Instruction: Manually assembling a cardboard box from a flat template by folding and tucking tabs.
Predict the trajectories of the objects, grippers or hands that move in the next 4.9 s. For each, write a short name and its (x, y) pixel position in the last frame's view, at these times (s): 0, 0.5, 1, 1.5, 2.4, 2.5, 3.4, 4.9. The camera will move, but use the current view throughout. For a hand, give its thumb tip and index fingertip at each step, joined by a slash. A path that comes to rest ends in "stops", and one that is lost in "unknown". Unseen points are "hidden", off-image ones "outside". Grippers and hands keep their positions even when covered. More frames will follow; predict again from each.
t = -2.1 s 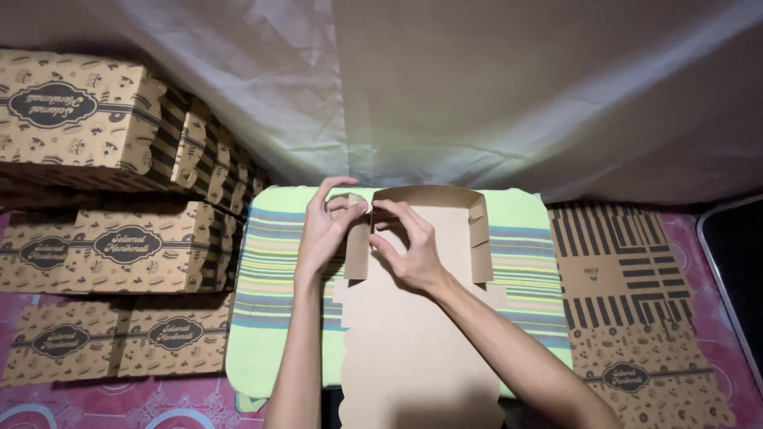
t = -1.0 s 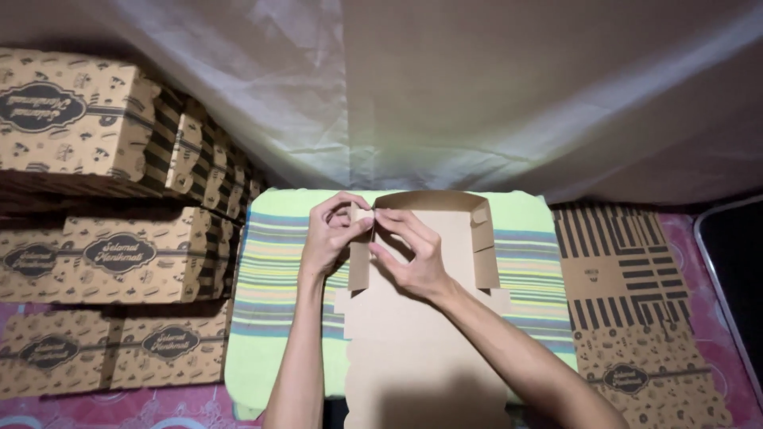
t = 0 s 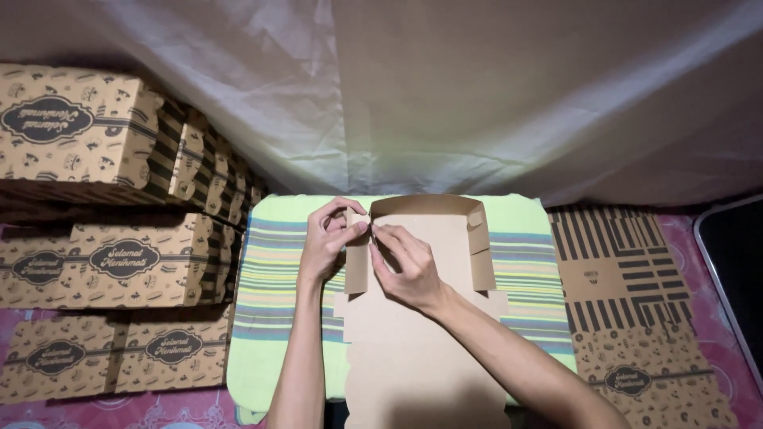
right hand: (371, 244)/(369, 230) (376, 245)/(368, 220) (370, 253)/(368, 219) (382, 242)/(367, 222) (384, 230)/(371, 221) (387, 225)/(375, 214) (363, 218)/(363, 226) (371, 222)/(370, 231)

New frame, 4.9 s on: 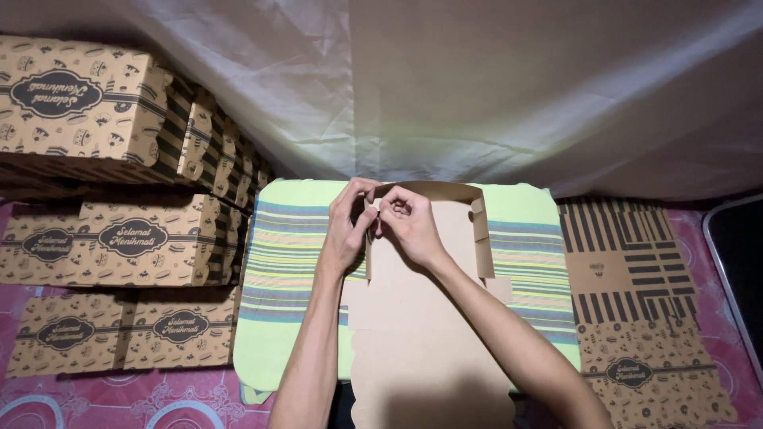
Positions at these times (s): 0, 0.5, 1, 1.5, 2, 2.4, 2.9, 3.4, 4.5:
brown cardboard box template with scalloped lid: (427, 305) (428, 304) (428, 303) (427, 303) (426, 303) (419, 293) (422, 303) (419, 297) (420, 278)
left hand: (376, 209)/(373, 209) (377, 205)/(373, 207) (382, 202)/(383, 198) (375, 202)/(376, 196) (365, 196)/(367, 188) (320, 262)/(326, 244) (357, 318)/(358, 293) (380, 334)/(396, 298) (369, 320)/(362, 307)
right hand: (380, 206)/(379, 215) (380, 205)/(380, 217) (379, 207)/(366, 210) (474, 249)/(471, 241) (490, 279)/(491, 258) (502, 283)/(496, 258) (486, 308)/(479, 287) (466, 318)/(448, 304) (487, 319)/(489, 288)

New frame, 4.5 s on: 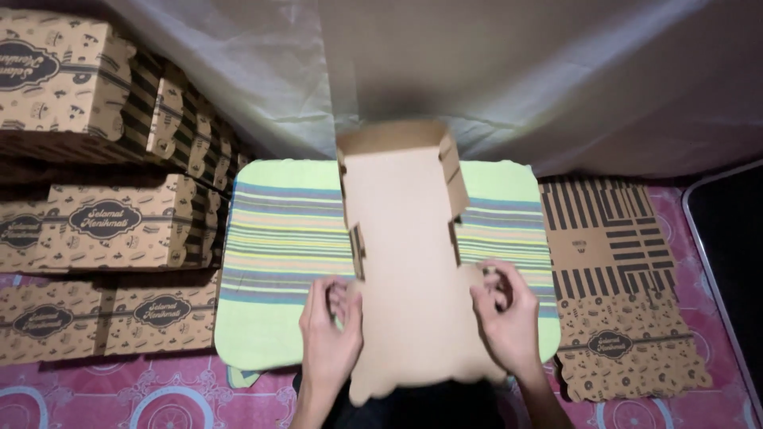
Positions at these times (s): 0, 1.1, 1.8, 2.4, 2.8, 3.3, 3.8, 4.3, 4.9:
brown cardboard box template with scalloped lid: (408, 256) (404, 235) (404, 229) (451, 234) (460, 238) (434, 179) (460, 205) (471, 200) (446, 178)
left hand: (356, 300)/(348, 287) (423, 310)/(406, 268) (427, 305)/(407, 263) (348, 281)/(364, 243) (349, 271)/(332, 254) (361, 279)/(341, 282) (369, 257)/(360, 246) (397, 185)/(408, 166) (363, 196)/(376, 192)
right hand: (475, 295)/(477, 265) (421, 306)/(448, 252) (439, 298)/(456, 247) (559, 236)/(559, 194) (640, 144)/(569, 138) (479, 260)/(509, 197) (489, 242)/(522, 199) (479, 260)/(513, 217) (458, 230)/(481, 192)

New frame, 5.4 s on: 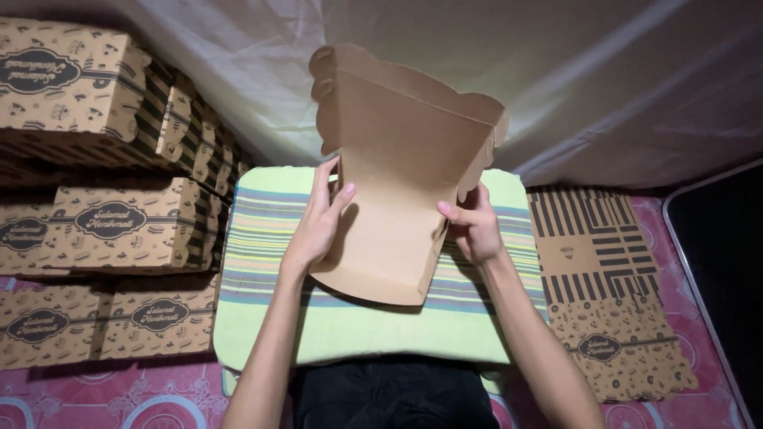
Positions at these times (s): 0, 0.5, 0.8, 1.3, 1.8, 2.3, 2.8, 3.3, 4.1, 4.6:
brown cardboard box template with scalloped lid: (399, 185) (401, 180) (400, 186) (392, 200) (395, 219) (389, 204) (389, 194) (394, 194) (382, 192) (383, 191)
left hand: (356, 183)/(345, 157) (347, 214)/(343, 163) (339, 177)/(342, 162) (333, 197)/(335, 175) (352, 195)/(368, 194) (352, 202)/(349, 194) (299, 168)/(303, 154) (418, 213)/(443, 187) (424, 203)/(425, 204) (424, 200)/(428, 202)
right hand: (441, 212)/(454, 168) (424, 224)/(436, 190) (447, 201)/(432, 176) (445, 190)/(439, 194) (443, 206)/(444, 176) (443, 192)/(447, 163) (439, 203)/(442, 180) (442, 203)/(446, 179) (453, 203)/(450, 187) (442, 200)/(444, 185)

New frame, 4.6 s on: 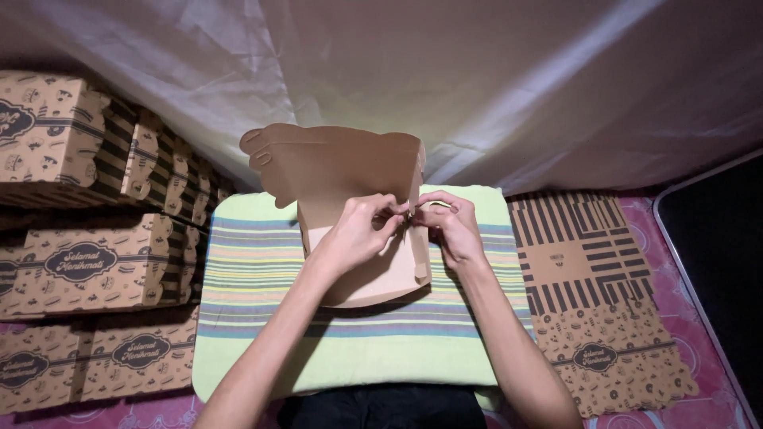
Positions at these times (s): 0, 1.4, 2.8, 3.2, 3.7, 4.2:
left hand: (396, 219)/(400, 220) (402, 222)/(400, 216) (395, 221)/(397, 217) (398, 221)/(401, 219) (395, 212)/(408, 207) (404, 217)/(402, 209)

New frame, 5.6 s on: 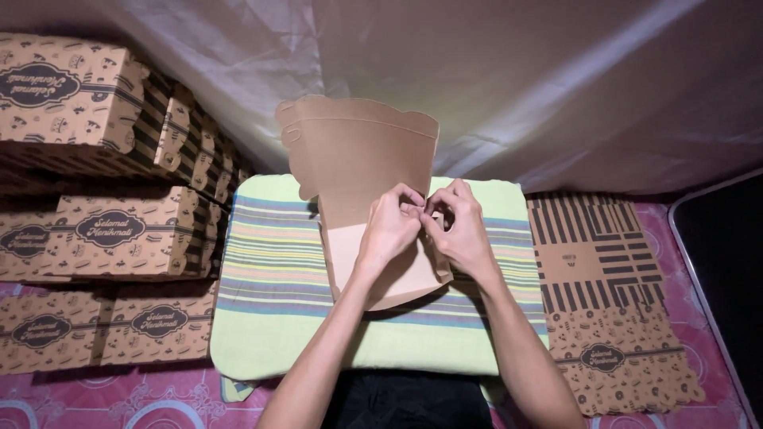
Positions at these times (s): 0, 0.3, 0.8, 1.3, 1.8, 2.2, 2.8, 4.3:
right hand: (420, 218)/(428, 217) (419, 223)/(430, 216) (428, 211)/(441, 216) (426, 212)/(439, 218) (428, 208)/(437, 220) (433, 211)/(433, 209) (435, 212)/(435, 200) (426, 204)/(440, 223)

